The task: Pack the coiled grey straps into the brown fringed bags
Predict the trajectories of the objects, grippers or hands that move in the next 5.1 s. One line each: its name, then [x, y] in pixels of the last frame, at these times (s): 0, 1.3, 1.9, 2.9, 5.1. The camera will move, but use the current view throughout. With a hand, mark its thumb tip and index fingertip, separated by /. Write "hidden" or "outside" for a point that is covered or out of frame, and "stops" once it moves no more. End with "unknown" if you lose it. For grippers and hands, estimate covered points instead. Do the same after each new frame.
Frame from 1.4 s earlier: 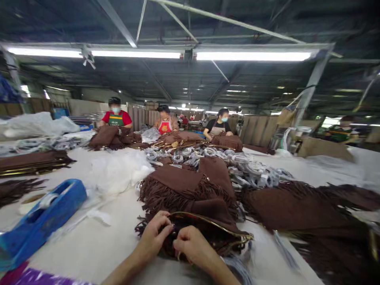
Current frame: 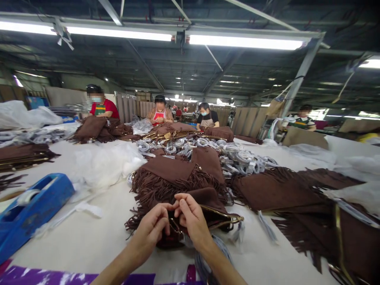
brown fringed bag: [187, 215] [188, 215] [188, 213] [189, 214] [181, 225]
coiled grey strap: [213, 258] [191, 266] [191, 266] [191, 266] hidden
left hand: [169, 217]/[167, 227] [140, 225]/[146, 230] [166, 221]/[163, 224] [163, 223]/[162, 231] [212, 276]/[220, 283]
right hand: [180, 199]/[175, 199] [173, 209]/[173, 213] [170, 216]/[169, 220] [168, 222]/[165, 227] [255, 253]/[246, 248]

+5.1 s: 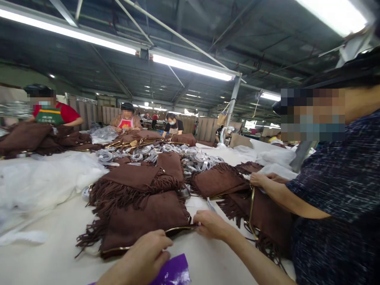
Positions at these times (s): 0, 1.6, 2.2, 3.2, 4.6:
brown fringed bag: [142, 224] [183, 181] [215, 177] [210, 177] [210, 177]
brown fringed bag: [128, 182] [128, 182] [129, 180] [112, 181] [128, 210]
left hand: [165, 252]/[171, 256] [119, 208]/[118, 219] [135, 187]/[144, 182] unknown
right hand: [201, 229]/[195, 227] [188, 169]/[180, 168] [212, 188]/[202, 185] [144, 176]/[132, 185] [140, 227]/[142, 230]

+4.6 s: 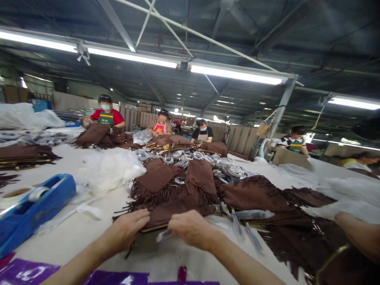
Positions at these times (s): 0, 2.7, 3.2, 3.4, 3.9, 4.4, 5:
brown fringed bag: [165, 211] [155, 225] [131, 229] stops
coiled grey strap: hidden [204, 204] [201, 211] [199, 214] [194, 226] stops
bundle of white plastic tag fasteners: [74, 213] [74, 213] [74, 213] [74, 216] [86, 206] [86, 218] [113, 211]
left hand: [136, 228]/[150, 222] [162, 253]/[167, 233] [76, 212]/[80, 210] [88, 203]/[86, 205] [109, 190]/[107, 193] [115, 192]/[117, 202] [136, 205]/[140, 219]
right hand: [175, 231]/[177, 235] [205, 195]/[202, 202] unknown

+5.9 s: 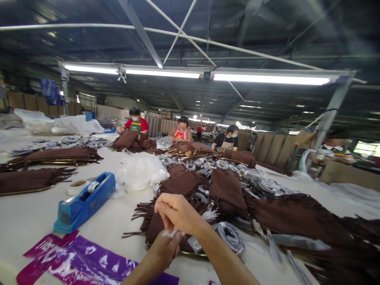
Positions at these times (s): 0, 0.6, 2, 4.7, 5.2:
brown fringed bag: [175, 226] [175, 226] [175, 226] [207, 224] [201, 212]
coiled grey strap: [229, 237] [229, 237] [229, 237] [229, 237] [207, 220]
bundle of white plastic tag fasteners: [184, 227] [179, 225] [154, 226] [157, 206] [157, 206]
left hand: [185, 229]/[178, 247] [179, 236]/[172, 248] [161, 220]/[161, 224] [218, 255]/[220, 254] [202, 216]/[204, 223]
right hand: [161, 206]/[154, 212] [166, 233]/[163, 233] [158, 219]/[163, 225] [281, 280]/[263, 284] [220, 224]/[214, 220]

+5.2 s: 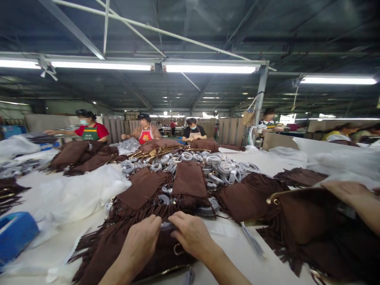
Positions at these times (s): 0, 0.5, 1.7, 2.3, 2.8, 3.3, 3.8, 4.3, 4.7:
coiled grey strap: [168, 227] [170, 237] [188, 241] [168, 244] [168, 239] [229, 204] [233, 208] [229, 208] [225, 222]
left hand: [156, 229]/[160, 235] [156, 214]/[162, 218] [172, 219]/[175, 202] [165, 212]/[165, 223] [162, 222]/[168, 220] [229, 188]/[233, 195] [237, 190]/[236, 200] [231, 192]/[228, 199] [226, 194]/[230, 200]
right hand: [176, 231]/[170, 228] [160, 220]/[164, 233] [172, 202]/[174, 211] [181, 197]/[176, 204] [174, 215]/[170, 223] [256, 175]/[234, 177] [245, 187]/[233, 185] [245, 183]/[234, 185] [237, 191]/[236, 203]

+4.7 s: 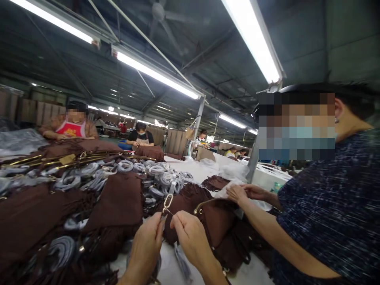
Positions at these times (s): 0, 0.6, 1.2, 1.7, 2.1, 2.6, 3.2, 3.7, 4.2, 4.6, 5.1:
brown fringed bag: [24, 261] [24, 261] [24, 261] [24, 261] [24, 261] outside hidden outside outside outside outside
coiled grey strap: [158, 257] [171, 226] [169, 243] [167, 258] outside outside outside outside hidden hidden hidden
left hand: [163, 221]/[166, 229] [167, 221]/[171, 219] unknown

